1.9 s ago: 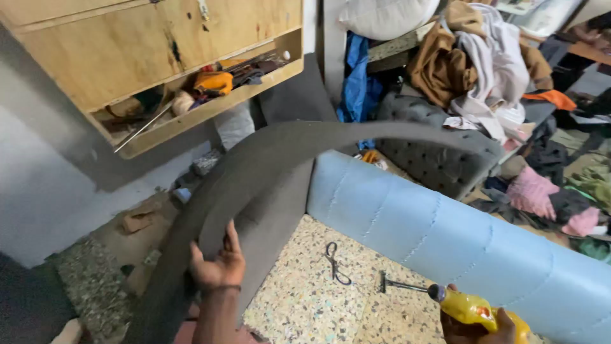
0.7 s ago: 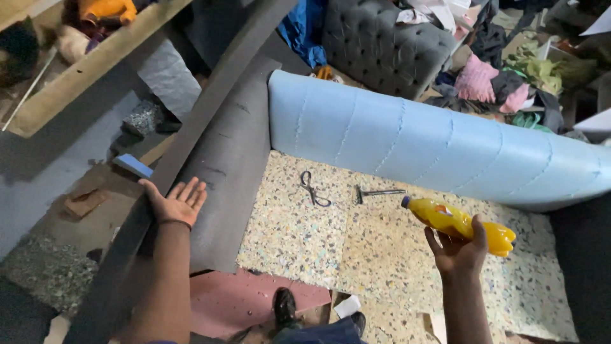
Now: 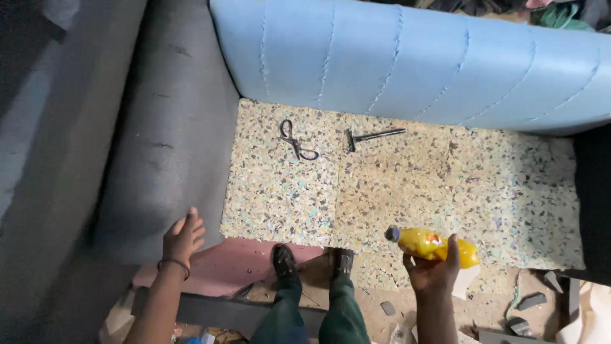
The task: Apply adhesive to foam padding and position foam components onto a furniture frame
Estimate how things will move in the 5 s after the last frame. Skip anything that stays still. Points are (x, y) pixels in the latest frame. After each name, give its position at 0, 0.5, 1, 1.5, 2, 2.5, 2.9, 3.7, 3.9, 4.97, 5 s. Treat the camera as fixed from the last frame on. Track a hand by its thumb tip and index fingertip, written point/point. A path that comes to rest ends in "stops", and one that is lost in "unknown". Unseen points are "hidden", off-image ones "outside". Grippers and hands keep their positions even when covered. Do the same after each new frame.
yellow plastic glue bottle: (434, 247) (343, 202) (272, 179) (248, 156) stops
dark-handled scissors: (296, 143) (296, 143) (296, 143) (296, 143) (296, 143) (296, 143) (296, 143) (305, 163) (307, 177) (310, 170) (309, 170)
metal hammer: (370, 137) (370, 137) (370, 137) (370, 137) (373, 136) (371, 151) (335, 147) (319, 169) (322, 190) (327, 179) (327, 178)
left hand: (193, 208)/(192, 213) (223, 141)/(215, 116) (212, 134)/(213, 102) (211, 134)/(210, 104) (209, 133)/(210, 101) (214, 131)/(214, 100) stops
right hand: (453, 235)/(433, 233) (348, 194)/(345, 202) (279, 172)/(272, 181) (277, 159)/(278, 166) (354, 152)/(354, 141) (346, 162)/(352, 160) (329, 151)/(334, 147) (299, 167)/(295, 164) (305, 183)/(302, 179) (313, 176)/(318, 166) (313, 177)/(318, 166)

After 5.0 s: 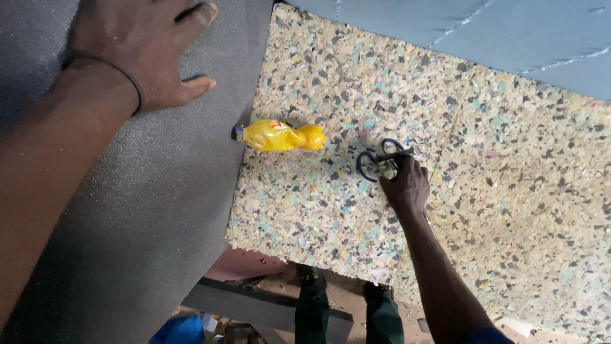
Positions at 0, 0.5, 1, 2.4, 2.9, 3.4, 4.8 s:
yellow plastic glue bottle: (280, 135) (280, 135) (280, 135) (280, 135) (280, 135) (280, 135) (356, 104)
metal hammer: (411, 186) (405, 203) (386, 211) hidden hidden hidden hidden
left hand: (213, 86)/(209, 10) (210, 84)/(208, 6) (215, 86)/outside (208, 76)/outside (209, 78)/outside (214, 78)/outside (223, 83)/outside
right hand: (385, 177)/(398, 159) (375, 184)/(403, 170) (382, 188)/(392, 190) unknown

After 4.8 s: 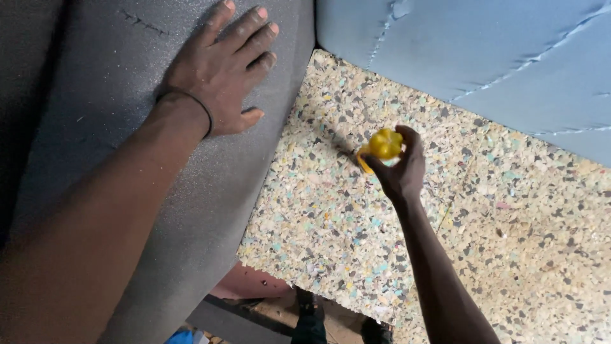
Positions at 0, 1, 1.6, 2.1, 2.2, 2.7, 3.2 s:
yellow plastic glue bottle: (379, 149) (417, 110) (437, 106) (490, 134) (483, 135) (363, 76) (319, 172)
right hand: (364, 157)/(399, 131) (402, 104)/(427, 106) (417, 102)/(440, 98) (477, 130)/(502, 134) (468, 129)/(493, 133) (352, 76)/(366, 77) (310, 173)/(324, 167)

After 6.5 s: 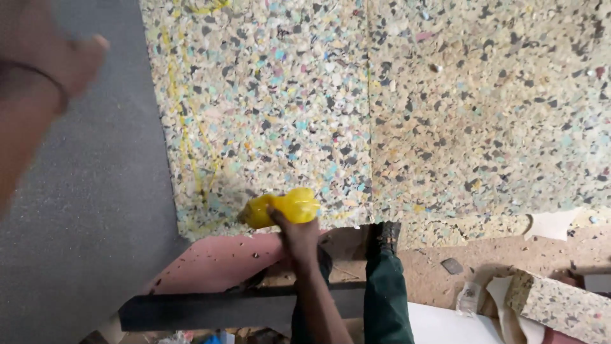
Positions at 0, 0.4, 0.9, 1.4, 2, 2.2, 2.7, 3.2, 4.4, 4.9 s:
yellow plastic glue bottle: (281, 208) (449, 138) (397, 171) (403, 6) (419, 66) outside outside outside (370, 100) (321, 117)
left hand: (145, 64)/(77, 35) (305, 155)/(294, 142) (301, 145)/(285, 131) (293, 138)/(287, 130) (290, 136)/(287, 137) (294, 134)/(292, 138) (303, 146)/(293, 133) (302, 144)/(290, 134) (299, 143)/(290, 133) (303, 160)/(294, 147)
right hand: (274, 213)/(286, 202) (421, 139)/(446, 121) (374, 174)/(402, 162) (378, 19)/(403, 8) (395, 63)/(419, 48) outside outside outside (339, 104)/(368, 88) (303, 138)/(324, 106)

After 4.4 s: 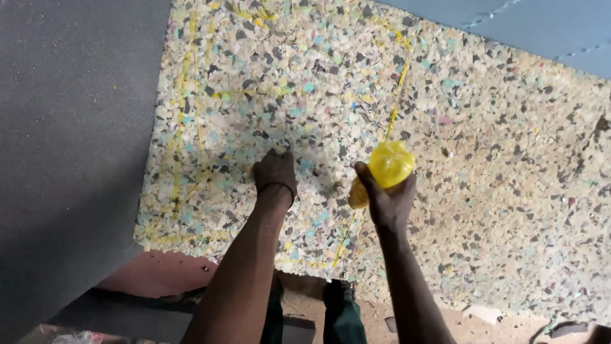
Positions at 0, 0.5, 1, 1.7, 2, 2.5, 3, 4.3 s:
yellow plastic glue bottle: (382, 172) (332, 175) (316, 192) (363, 157) (348, 164) (315, 128) (364, 208) (274, 91)
left hand: (292, 178)/(287, 163) (291, 196)/(287, 181) (288, 202)/(283, 186) (260, 198)/(258, 167) (259, 191)/(256, 164) (258, 226)/(241, 197) (238, 260)/(220, 235) (243, 287)/(226, 268)
right hand: (353, 167)/(382, 158) (309, 192)/(337, 163) (302, 221)/(312, 177) (332, 171)/(362, 146) (320, 172)/(349, 156) (293, 137)/(319, 124) (330, 207)/(356, 190) (262, 102)/(285, 83)

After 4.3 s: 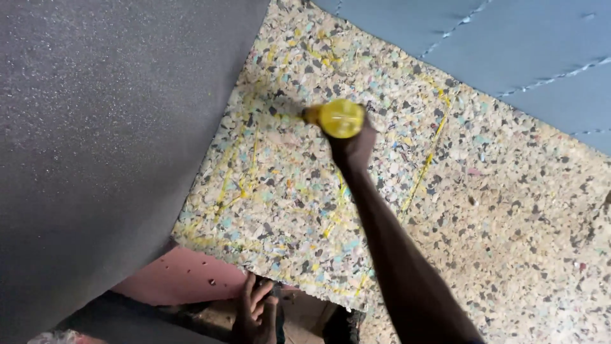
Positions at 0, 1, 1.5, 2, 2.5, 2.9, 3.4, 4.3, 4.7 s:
yellow plastic glue bottle: (336, 118) (428, 70) (527, 265) (472, 310) (488, 304) (504, 303) (504, 280) outside (505, 113)
left hand: (271, 297)/(253, 276) (328, 308)/(313, 283) (359, 313)/(351, 286) (446, 234)/(461, 215) (440, 302)/(440, 292) (423, 276)/(433, 237) (426, 230)/(432, 202) (422, 221)/(432, 198) (435, 217)/(446, 198)
right hand: (325, 124)/(346, 113) (404, 75)/(434, 67) (511, 254)/(534, 258) (456, 301)/(474, 297) (472, 296)/(489, 298) (488, 294)/(496, 296) (488, 285)/(500, 286) outside (493, 116)/(505, 113)

